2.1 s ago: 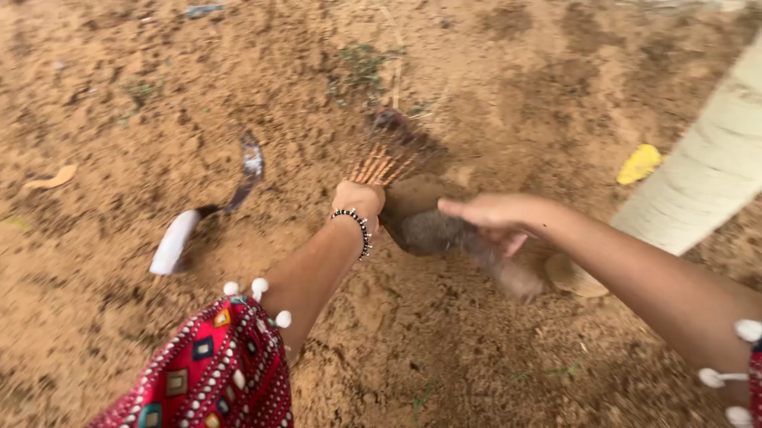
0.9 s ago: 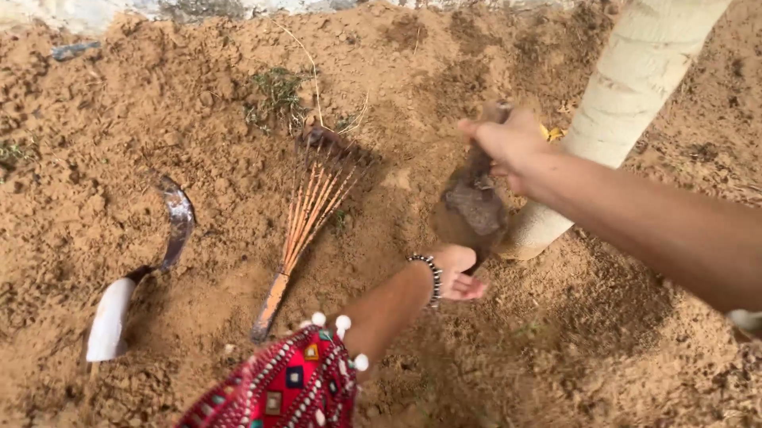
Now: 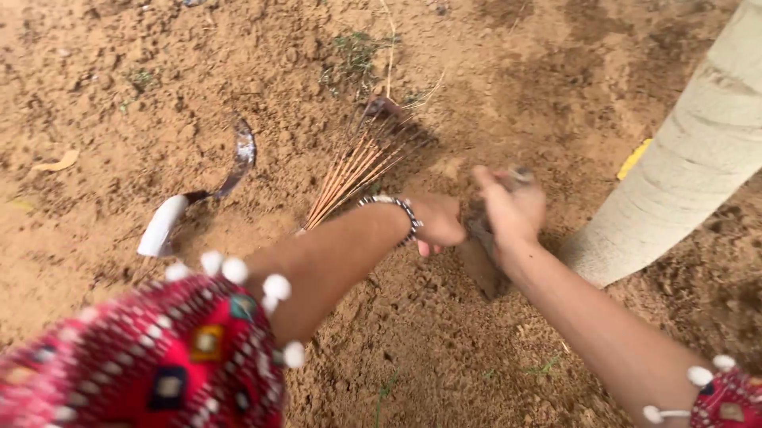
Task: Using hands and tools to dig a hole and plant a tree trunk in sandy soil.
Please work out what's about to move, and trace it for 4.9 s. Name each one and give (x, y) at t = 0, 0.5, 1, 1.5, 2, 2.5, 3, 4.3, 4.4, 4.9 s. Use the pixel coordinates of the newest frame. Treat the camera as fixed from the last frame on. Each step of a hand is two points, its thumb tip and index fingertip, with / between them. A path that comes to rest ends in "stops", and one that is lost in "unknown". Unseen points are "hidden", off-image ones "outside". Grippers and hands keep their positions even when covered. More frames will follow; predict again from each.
short hand hoe with wooden handle: (494, 226) (530, 175) (514, 224) (504, 210) (510, 150) (493, 211) (507, 210) (506, 211) (511, 221) (498, 188)
left hand: (451, 237)/(439, 247) (439, 229)/(427, 222) (445, 222)/(416, 203) (442, 231)/(412, 200) (428, 207)/(410, 204) (428, 210)/(408, 199) (428, 213)/(410, 202) (427, 205)/(409, 200) stops
right hand: (480, 173)/(492, 173) (538, 120)/(540, 134) (509, 194)/(520, 206) (488, 190)/(486, 206) (512, 113)/(528, 126) (492, 181)/(510, 194) (515, 178)/(543, 184) (531, 167)/(533, 179) (531, 183)/(540, 202) (530, 147)/(537, 157)

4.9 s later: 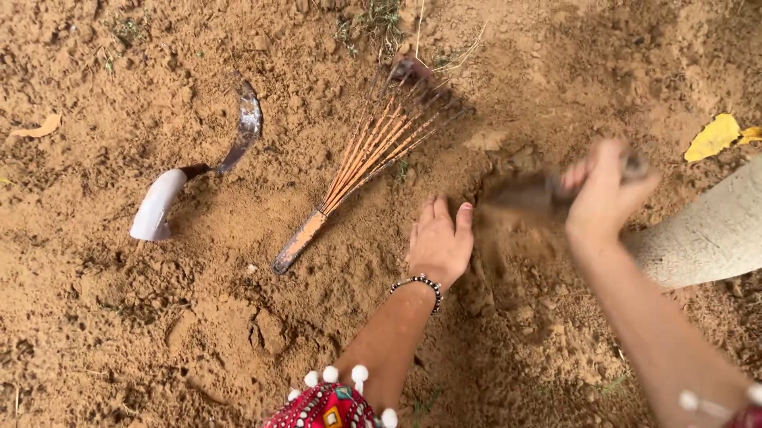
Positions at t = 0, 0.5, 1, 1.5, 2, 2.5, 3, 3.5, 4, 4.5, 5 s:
short hand hoe with wooden handle: (557, 190) (598, 208) (608, 262) (586, 255) (613, 239) (684, 350) (560, 232) (625, 321) (683, 351) (748, 395) outside
left hand: (464, 206)/(440, 194) (467, 206)/(440, 194) (466, 209)/(438, 197) (471, 215)/(444, 199) (491, 211)/(461, 193) (478, 215)/(450, 201) (484, 215)/(455, 196) (504, 225)/(474, 200) (590, 270)/(548, 245) (632, 317)/(592, 304) (636, 307)/(597, 295)
right hand: (611, 140)/(618, 154) (641, 145)/(638, 179) (638, 196)/(654, 226) (645, 212)/(650, 245) (632, 170)/(628, 200) (720, 289)/(727, 340) (585, 183)/(588, 209) (661, 258)/(658, 296) (729, 310)/(716, 345) outside outside

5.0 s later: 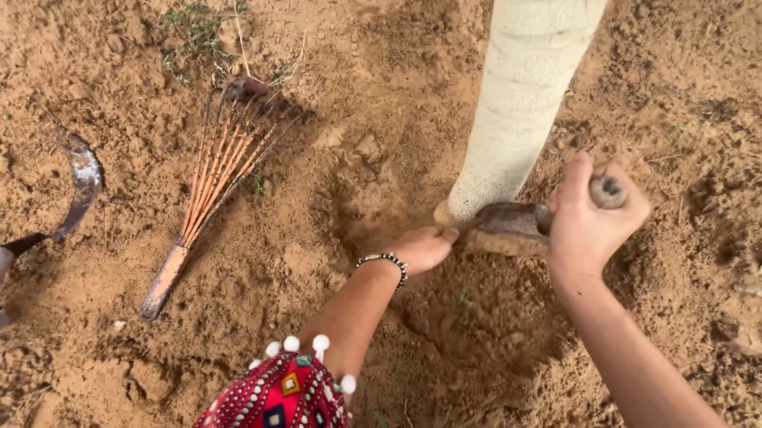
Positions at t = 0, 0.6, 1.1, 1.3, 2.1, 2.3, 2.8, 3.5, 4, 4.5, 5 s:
short hand hoe with wooden handle: (542, 218) (484, 242) (375, 162) (363, 127) (350, 180) (322, 149) (345, 111) (320, 214) (375, 214) (335, 300) (394, 204)
left hand: (457, 233)/(442, 237) (435, 257)/(441, 230) (350, 197)/(335, 189) (327, 186)/(310, 184) (344, 205)/(316, 175) (340, 195)/(313, 171) (340, 170)/(319, 148) (318, 228)/(297, 207) (359, 239)/(330, 212) (346, 268)/(328, 260) (392, 283)/(371, 251)
right hand: (578, 161)/(575, 193) (483, 216)/(481, 233) (332, 130)/(343, 165) (335, 85)/(346, 113) (320, 157)/(326, 176) (286, 120)/(303, 154) (318, 87)/(334, 114) (282, 187)/(301, 223) (347, 199)/(358, 221) (295, 269)/(308, 303) (363, 191)/(379, 216)

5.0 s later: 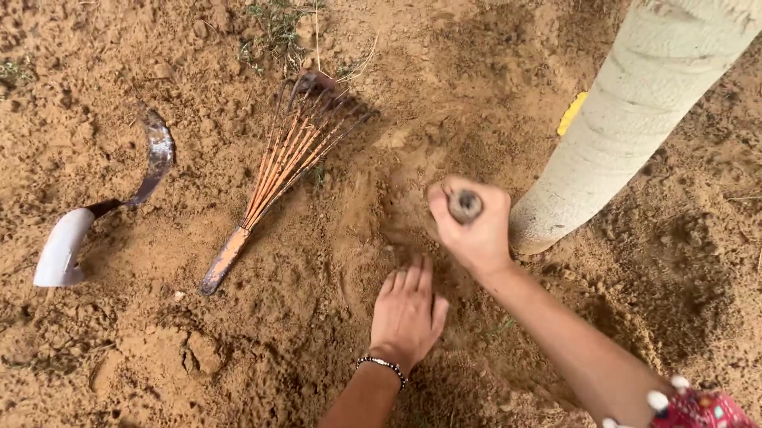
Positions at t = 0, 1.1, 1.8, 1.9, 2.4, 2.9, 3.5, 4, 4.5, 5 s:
short hand hoe with wooden handle: (466, 209) (549, 265) (670, 219) (655, 228) (704, 216) (650, 233) (642, 260) (620, 255) (552, 193) (538, 227)
left hand: (444, 288)/(424, 252) (481, 282)/(452, 307) (531, 294)/(540, 277) (522, 297)/(535, 264) (533, 295)/(516, 252) (532, 303)/(525, 253) (519, 308)/(513, 249) (499, 293)/(493, 252) (476, 234)/(469, 231) (444, 213)/(424, 197)
right hand: (436, 192)/(448, 219) (551, 228)/(547, 252) (692, 181)/(684, 213) (676, 201)/(667, 230) (755, 173)/(742, 196) (661, 220)/(662, 235) (654, 245)/(652, 262) (623, 229)/(611, 251) (535, 157)/(543, 193) (507, 213)/(513, 219)

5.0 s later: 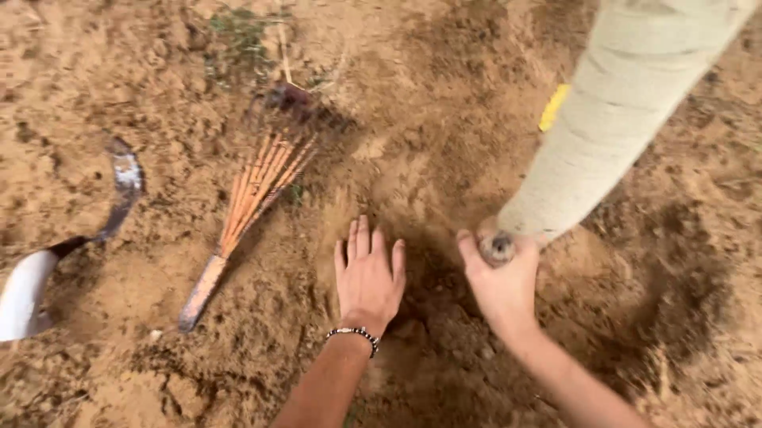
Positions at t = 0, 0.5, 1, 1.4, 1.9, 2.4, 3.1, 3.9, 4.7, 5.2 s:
short hand hoe with wooden handle: (497, 250) (380, 161) (366, 249) (382, 165) (435, 198) (450, 278) (463, 283) (468, 258) (507, 350) (490, 272)
left hand: (400, 240)/(379, 222) (352, 219)/(332, 210) (365, 254)/(335, 217) (360, 240)/(326, 217) (400, 285)/(367, 250) (379, 268)/(366, 245) (436, 335)/(405, 350) (379, 262)/(375, 246) (415, 283)/(391, 270) (352, 253)/(347, 244)
right hand: (463, 236)/(471, 242) (351, 143)/(360, 175) (333, 223)/(335, 239) (360, 128)/(369, 145) (449, 149)/(458, 160) (454, 215)/(463, 233) (457, 267)/(467, 300) (463, 202)/(476, 239) (501, 274)/(502, 289) (449, 193)/(484, 219)

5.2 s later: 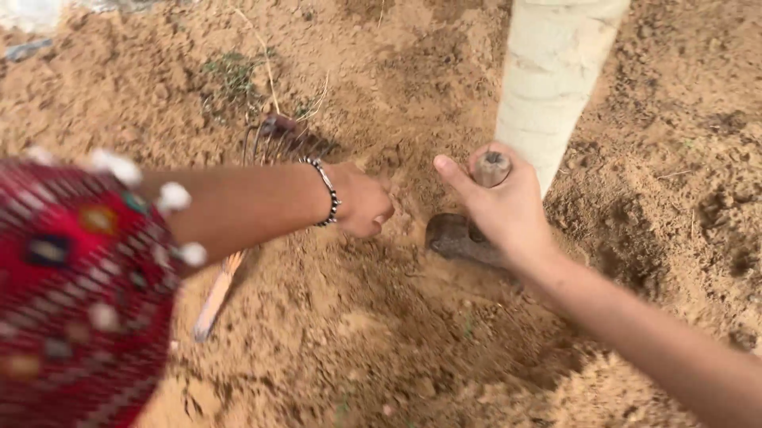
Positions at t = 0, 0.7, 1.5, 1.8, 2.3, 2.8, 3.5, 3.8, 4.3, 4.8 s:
short hand hoe with wooden handle: (476, 220) (445, 214) (399, 140) (379, 151) (412, 134) (363, 148) (402, 156) (428, 151) (427, 145) (421, 188)
left hand: (370, 226)/(364, 223) (395, 215)/(396, 200) (367, 161)/(353, 152) (368, 162)/(355, 152) (390, 143)/(378, 134) (379, 170)/(376, 151) (372, 167)/(368, 151) (387, 161)/(381, 145) stops
right hand: (441, 164)/(468, 183) (418, 226)/(427, 227) (381, 149)/(414, 157) (356, 137)/(381, 160) (396, 125)/(415, 128) (342, 144)/(362, 138) (388, 143)/(387, 138) (427, 140)/(437, 135) (433, 105)/(432, 99) (439, 157)/(439, 170)

